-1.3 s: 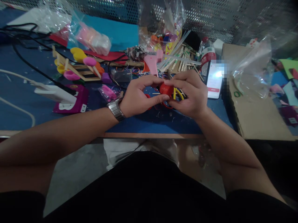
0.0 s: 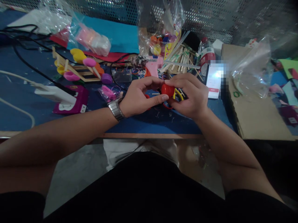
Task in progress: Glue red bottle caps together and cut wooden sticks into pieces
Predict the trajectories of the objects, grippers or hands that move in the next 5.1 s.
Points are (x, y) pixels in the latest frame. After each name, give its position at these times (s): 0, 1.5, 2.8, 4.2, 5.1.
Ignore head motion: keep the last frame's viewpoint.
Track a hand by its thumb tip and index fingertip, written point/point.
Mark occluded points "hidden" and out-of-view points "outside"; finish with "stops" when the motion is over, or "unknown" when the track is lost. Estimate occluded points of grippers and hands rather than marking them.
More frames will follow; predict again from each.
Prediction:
pink hot glue gun: (152, 66) (152, 66) (180, 76) (209, 57) (208, 58)
red bottle cap: (165, 90) (167, 87) (167, 114) hidden hidden
red bottle cap: (171, 90) (172, 87) (166, 118) (147, 106) hidden
left hand: (168, 100)/(167, 87) (168, 95)/(168, 86) (167, 123)/(170, 117) (157, 92)/(152, 82) (155, 97)/(152, 92)
right hand: (166, 94)/(164, 83) (170, 91)/(166, 79) (167, 88)/(160, 86) (193, 67)/(186, 67) (192, 68)/(185, 67)

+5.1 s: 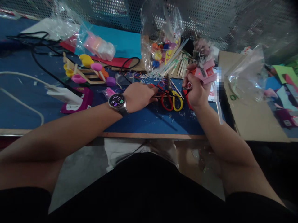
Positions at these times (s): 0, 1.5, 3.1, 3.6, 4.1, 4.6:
pink hot glue gun: (204, 64) (201, 67) (188, 79) (193, 79) (193, 80) (194, 82)
red bottle cap: hidden (162, 100) (165, 93) (159, 79) (161, 82) (161, 81)
left hand: (156, 99)/(153, 94) (159, 104)/(165, 104) (167, 101)/(166, 88) (163, 88)/(157, 73) (164, 91)/(159, 74) (164, 91)/(158, 74)
right hand: (191, 72)/(184, 72) (188, 75)/(183, 73) (167, 92)/(172, 92) (177, 90)/(177, 81) unknown

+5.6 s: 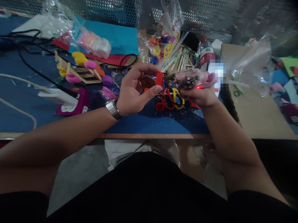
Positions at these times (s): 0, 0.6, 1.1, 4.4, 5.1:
left hand: (162, 89)/(157, 71) (160, 95)/(157, 71) (160, 96)/(156, 71) (158, 94)/(155, 70) (157, 92)/(154, 69)

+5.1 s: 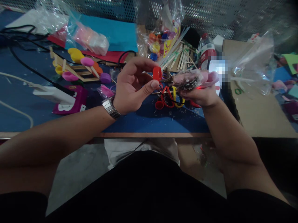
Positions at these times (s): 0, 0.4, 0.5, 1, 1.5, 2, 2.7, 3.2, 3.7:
left hand: (156, 90)/(153, 66) (157, 86)/(154, 65) (157, 86)/(154, 65) (156, 84)/(152, 64) (156, 84)/(152, 64) (154, 87)/(153, 63) (154, 85)/(154, 63) (151, 87)/(152, 62) (151, 86)/(151, 62)
right hand: (177, 94)/(174, 82) (177, 95)/(177, 87) (177, 94)/(177, 87) (177, 94)/(177, 87) (178, 94)/(177, 88) (177, 94)/(172, 84) stops

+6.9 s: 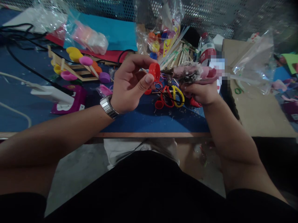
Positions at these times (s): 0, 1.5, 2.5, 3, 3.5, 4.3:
pink hot glue gun: (195, 73) hidden (196, 73) (196, 74) (191, 71) (166, 98)
red bottle cap: (155, 72) (156, 75) (158, 78) (158, 79) (140, 58) (129, 52)
left hand: (150, 86)/(152, 62) (152, 85)/(157, 68) (154, 85)/(159, 73) (154, 85)/(158, 72) (130, 61)/(138, 58) (114, 49)/(126, 53)

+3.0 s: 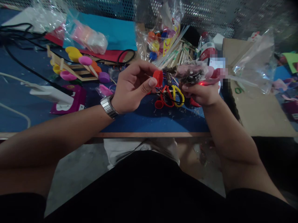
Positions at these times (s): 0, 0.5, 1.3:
pink hot glue gun: (197, 74) (191, 70) (166, 98)
red bottle cap: (158, 79) (139, 58) (129, 51)
left hand: (153, 85)/(158, 72) (130, 61)/(137, 58) (114, 48)/(125, 53)
right hand: (178, 87)/(175, 75) (170, 90)/(169, 79) (160, 109)/(162, 97)

